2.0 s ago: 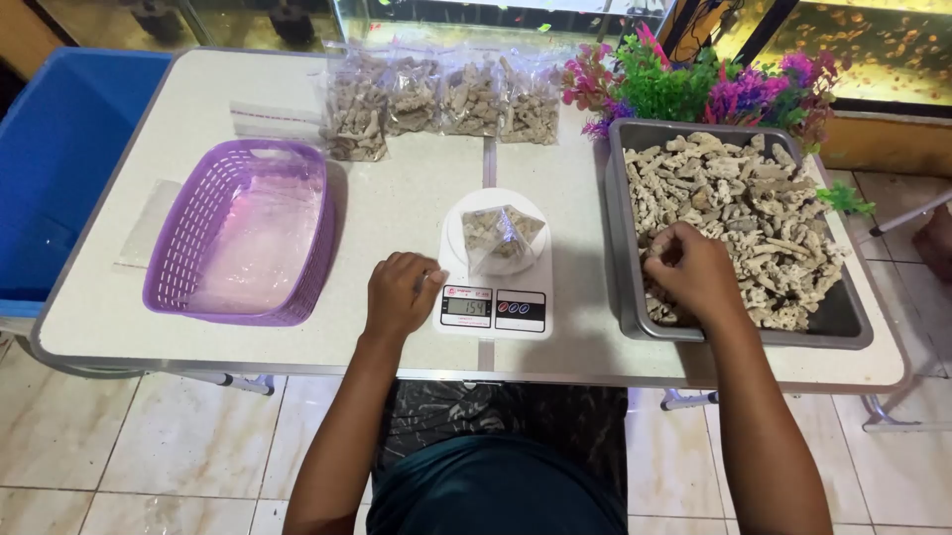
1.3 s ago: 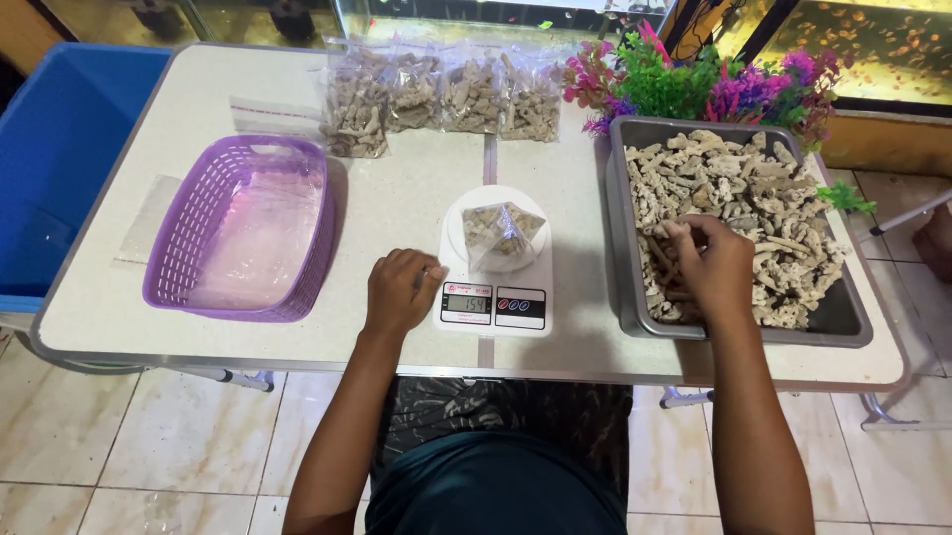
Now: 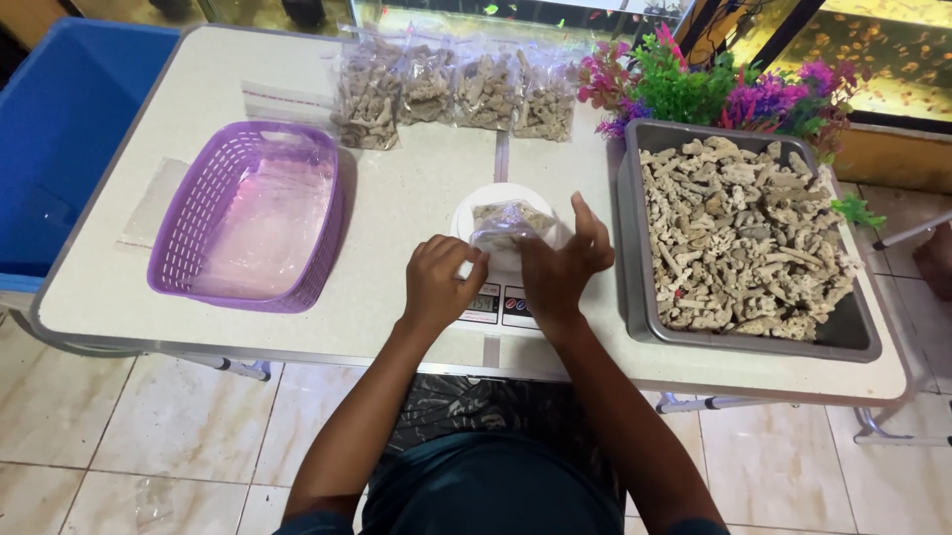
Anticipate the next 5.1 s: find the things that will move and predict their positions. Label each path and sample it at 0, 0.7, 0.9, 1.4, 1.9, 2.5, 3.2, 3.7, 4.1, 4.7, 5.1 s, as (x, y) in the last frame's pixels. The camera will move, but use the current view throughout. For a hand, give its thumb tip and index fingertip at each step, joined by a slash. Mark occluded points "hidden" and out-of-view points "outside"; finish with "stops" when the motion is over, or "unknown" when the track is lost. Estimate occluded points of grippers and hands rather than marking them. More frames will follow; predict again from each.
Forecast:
clear plastic bag of coral pieces: (507, 229) (508, 221) (509, 219) (508, 224) (521, 213) (515, 200) (506, 225) stops
left hand: (487, 256)/(478, 263) (483, 235)/(478, 247) (484, 238)/(478, 250) (494, 235)/(492, 229) (484, 193)/(487, 190) (480, 180)/(483, 178) (494, 243)/(482, 233) (505, 260)/(476, 244) (438, 244)/(430, 250) (435, 252)/(426, 261) (432, 251)/(426, 264)
right hand: (526, 224)/(550, 214) (547, 209)/(541, 225) (542, 214)/(540, 229) (540, 224)/(532, 232) (563, 188)/(546, 194) (559, 185)/(538, 183) (529, 257)/(524, 253) (528, 273)/(524, 267) (647, 251)/(649, 238) (660, 297)/(664, 280) (665, 290)/(664, 280)

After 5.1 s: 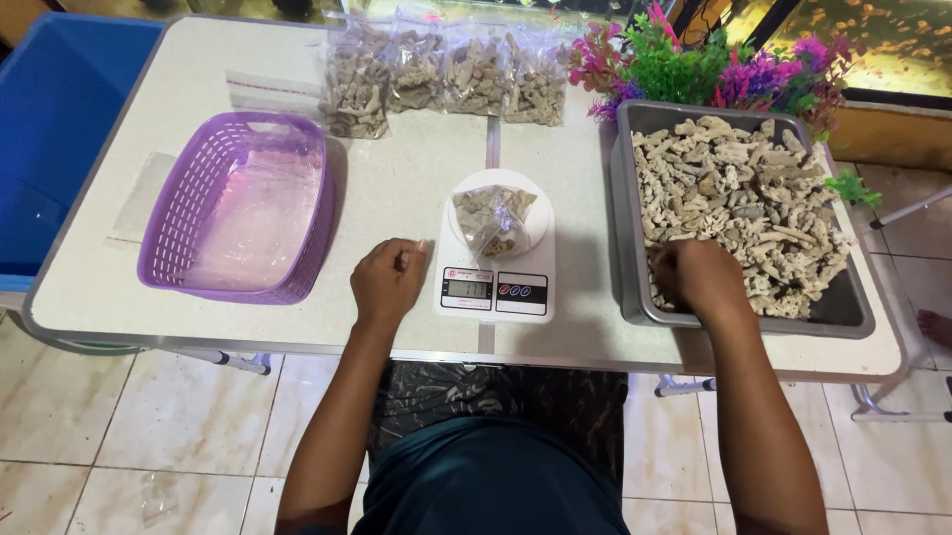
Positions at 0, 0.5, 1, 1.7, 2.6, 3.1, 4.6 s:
right hand: (658, 277)/(657, 266) (656, 267)/(659, 263) (567, 284)/(571, 295) (633, 235)/(626, 243) (663, 293)/(661, 282) (664, 283)/(668, 274) (643, 255)/(653, 242)

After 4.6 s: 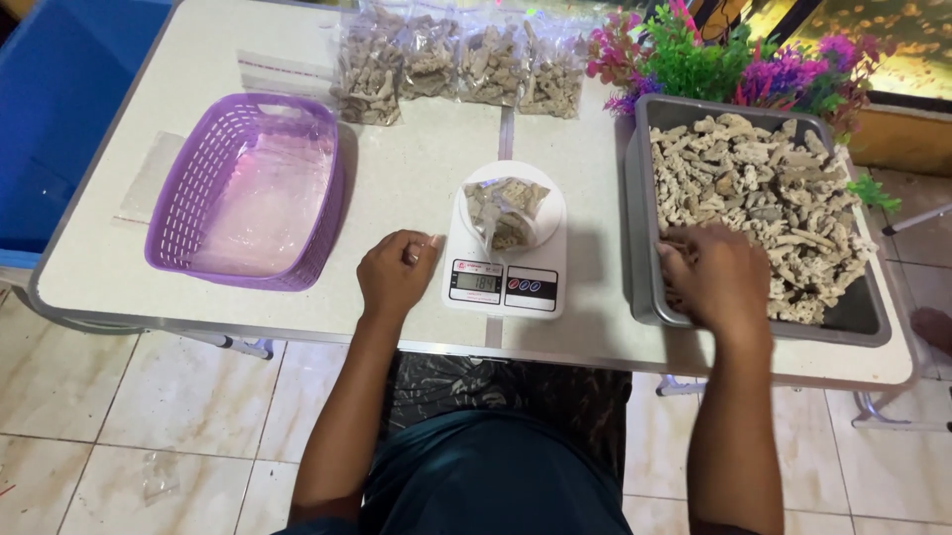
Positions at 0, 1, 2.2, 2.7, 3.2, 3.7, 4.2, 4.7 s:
left hand: (436, 238)/(426, 245) (436, 237)/(424, 243) (436, 237)/(426, 244) (435, 238)/(425, 244) (467, 257)/(452, 233) (492, 274)/(503, 183) (521, 239)/(500, 165) (517, 236)/(505, 169)
right hand: (659, 251)/(669, 238) (679, 283)/(681, 268) (586, 241)/(579, 248) (660, 285)/(668, 264) (608, 271)/(636, 274) (535, 249)/(526, 242) (544, 196)/(540, 197) (502, 241)/(573, 159)

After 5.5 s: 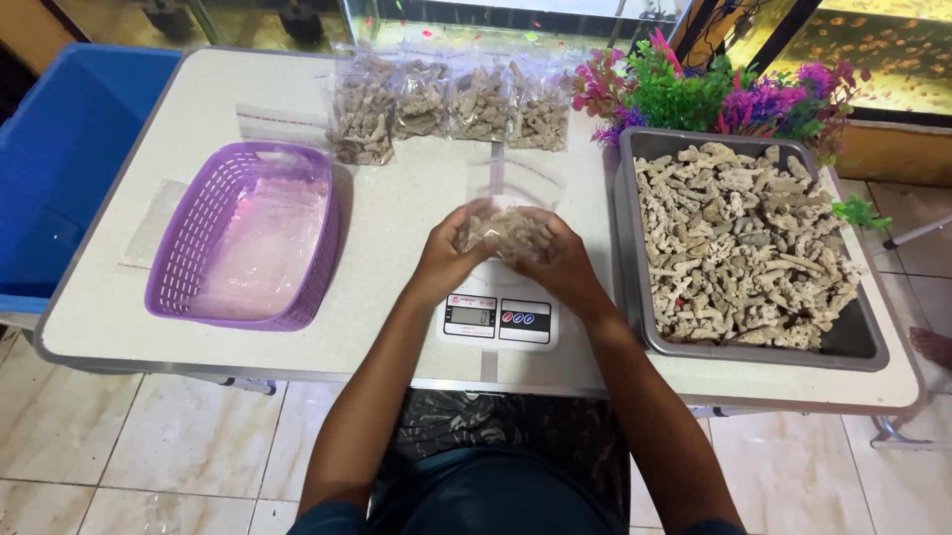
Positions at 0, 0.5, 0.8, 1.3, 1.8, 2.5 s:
clear plastic bag of coral pieces: (506, 227) (480, 215) (455, 207) (418, 143) (424, 111) (420, 123)
left hand: (504, 246)/(489, 201) (524, 246)/(435, 181) (500, 231)/(426, 177) (445, 163)/(382, 123) (445, 131)/(391, 94) (442, 129)/(394, 102)
right hand: (505, 267)/(517, 208) (485, 249)/(494, 200) (488, 254)/(501, 199) (576, 239)/(591, 221) (576, 241)/(584, 234) (570, 251)/(580, 240)

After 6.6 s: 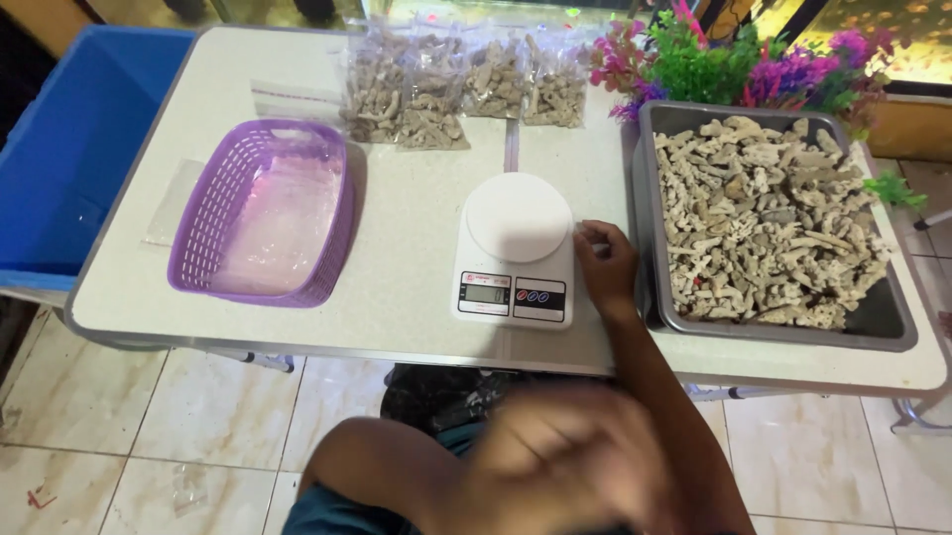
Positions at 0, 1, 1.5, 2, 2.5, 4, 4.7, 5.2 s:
empty clear plastic bag: hidden (294, 199) (349, 162) (522, 219) (511, 218) (515, 226) (516, 228) (521, 222)
left hand: (641, 467)/(654, 511) (308, 263)/(294, 253) (347, 220)/(359, 215) (500, 254)/(501, 257) (462, 228)/(471, 231) (506, 264)/(504, 267) (465, 240)/(477, 248) (551, 257)/(516, 243)
right hand: (579, 235)/(585, 223) (574, 235)/(581, 224) (577, 234)/(582, 221) (563, 246)/(578, 221) (552, 252)/(551, 255) (556, 251)/(557, 259) (538, 267)/(543, 264) (557, 264)/(564, 262)

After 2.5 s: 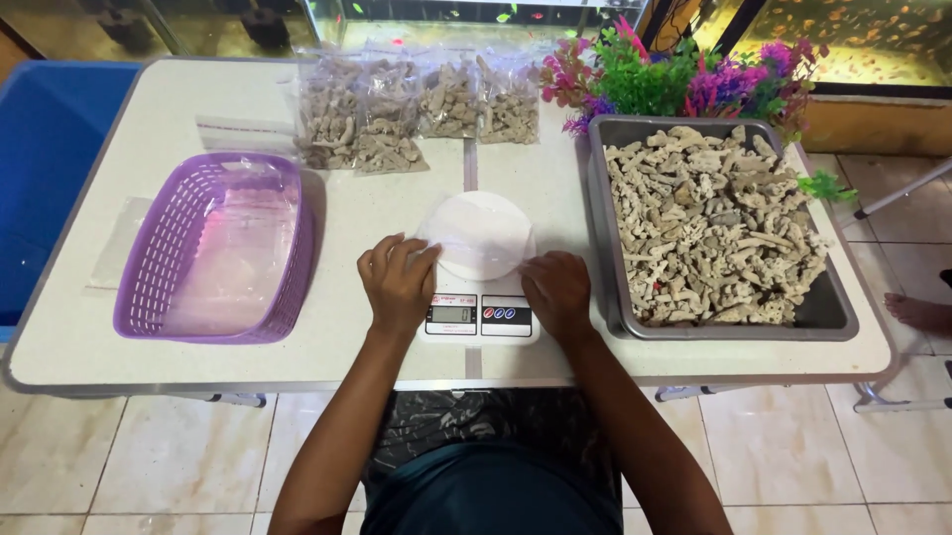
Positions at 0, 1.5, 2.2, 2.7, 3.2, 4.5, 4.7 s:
empty clear plastic bag: (476, 238) (480, 245) (480, 248) (485, 241) (468, 212) (494, 219) (500, 218)
left hand: (428, 251)/(437, 254) (473, 284)/(471, 287) (432, 263)/(443, 270) (517, 274)/(482, 263) (485, 248)/(489, 243) (503, 268)/(500, 267) (506, 269)/(502, 266)
right hand: (518, 269)/(517, 272) (522, 267)/(524, 275) (506, 284)/(510, 281) (523, 281)/(529, 279) (518, 282)/(533, 291) (521, 264)/(522, 254) (523, 261)/(525, 250)

